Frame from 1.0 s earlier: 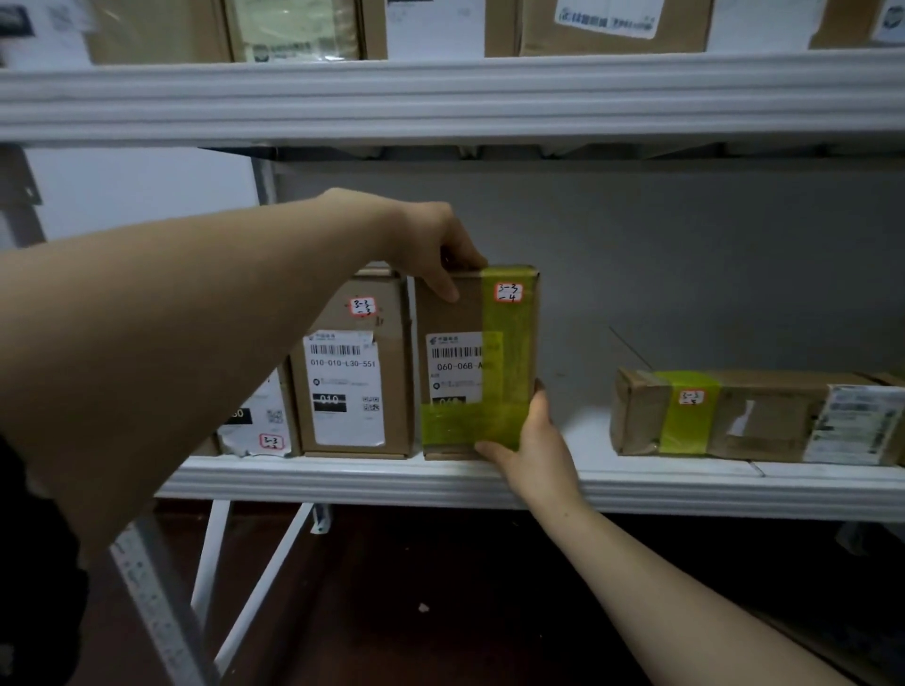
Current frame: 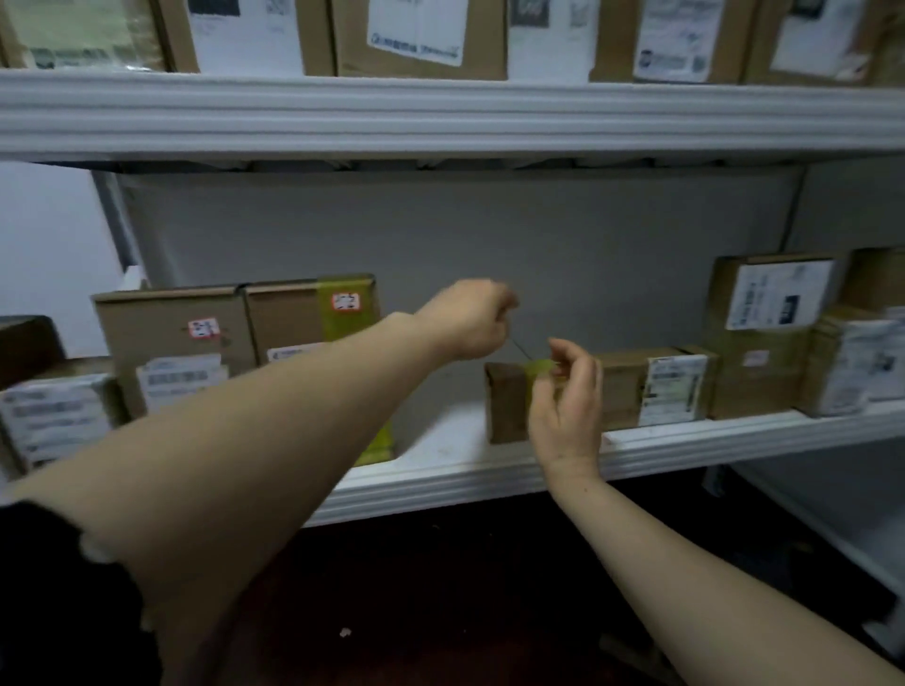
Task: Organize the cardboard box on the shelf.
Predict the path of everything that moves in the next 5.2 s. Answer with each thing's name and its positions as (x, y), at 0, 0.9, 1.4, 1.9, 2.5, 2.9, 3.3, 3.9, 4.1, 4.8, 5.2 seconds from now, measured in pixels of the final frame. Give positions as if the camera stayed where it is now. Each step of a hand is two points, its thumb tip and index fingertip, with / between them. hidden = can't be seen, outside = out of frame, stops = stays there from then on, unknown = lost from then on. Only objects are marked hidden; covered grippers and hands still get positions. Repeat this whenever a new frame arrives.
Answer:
long low cardboard box with yellow tape stripe: (601, 395) (538, 405) (512, 402) (472, 420) stops
tall taped cardboard box with sideways label: (764, 337) (764, 337) (764, 337) (764, 337) (770, 339) (726, 343) (691, 349) stops
small cardboard box with white label front: (848, 362) (848, 362) (848, 362) (848, 362) (848, 362) (848, 362) (848, 362) (848, 362) (848, 362) (824, 366) (775, 369)
left hand: (502, 311)/(517, 288) (465, 411)/(464, 371) (440, 405)/(438, 384) (532, 380)/(524, 328) (785, 276)/(766, 247) (730, 285)/(725, 259) (695, 289)/(691, 254) (777, 262)/(774, 195) (883, 290)/(878, 239) (838, 336)/(818, 323) (774, 333)/(763, 325)
right hand: (546, 370)/(546, 346) (602, 411)/(659, 387) (577, 417)/(643, 384) (632, 415)/(696, 383) (864, 335)/(866, 303) (758, 344)/(808, 297) (685, 404)/(706, 372) (723, 395)/(754, 356) (836, 380)/(848, 347) (819, 388)/(821, 378) (760, 392)/(762, 382)

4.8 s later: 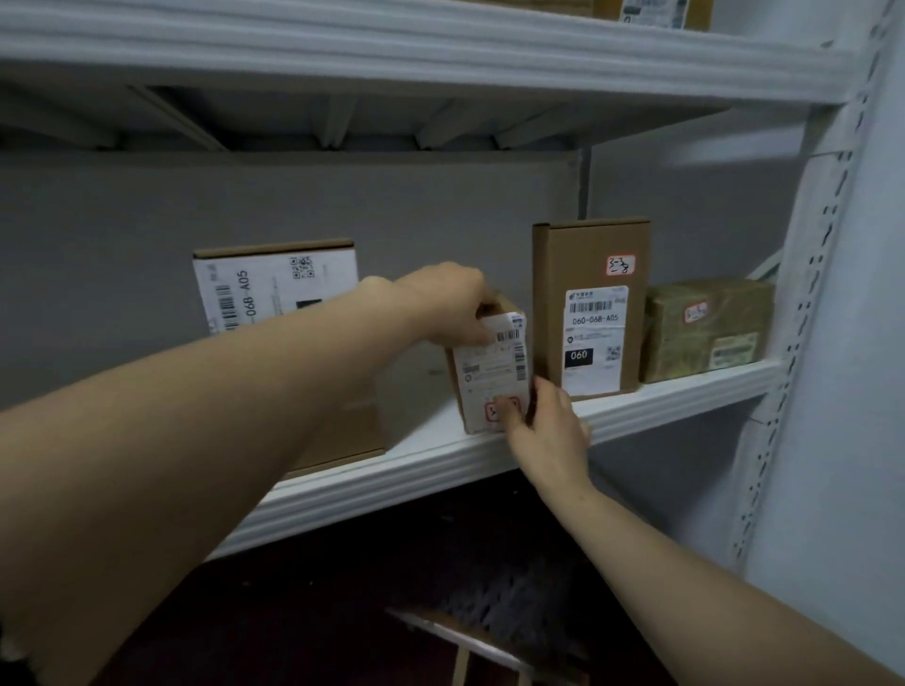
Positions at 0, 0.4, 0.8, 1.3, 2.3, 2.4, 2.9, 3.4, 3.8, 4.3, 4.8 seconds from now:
small cardboard box with white label front: (491, 368) (426, 378) (417, 382) (422, 369) (422, 369) (422, 369) (422, 369) (422, 369) (422, 369) hidden hidden
tall brown cardboard box with upright 060 label: (591, 310) (591, 310) (591, 310) (590, 314) (506, 329) (500, 331) (510, 326) stops
olive tape-wrapped cardboard box: (707, 330) (707, 330) (707, 330) (707, 330) (707, 330) (707, 330) (707, 330) (707, 330) (708, 332) (644, 350) (620, 351)
left hand: (492, 330)/(486, 315) (427, 332)/(423, 323) (413, 333)/(414, 328) (580, 241)/(557, 179) (488, 242)/(501, 220) (481, 239)/(493, 221) (521, 227)/(522, 189) (695, 304)/(653, 260) (692, 318)/(660, 290) (632, 338)/(603, 294) (593, 349)/(578, 314)
right hand: (501, 394)/(519, 379) (429, 407)/(445, 392) (421, 414)/(435, 389) (582, 379)/(601, 346) (517, 393)/(542, 363) (510, 397)/(538, 365) (517, 386)/(564, 352) (696, 367)/(709, 344) (713, 371)/(726, 352) (685, 370)/(738, 343) (632, 377)/(678, 353)

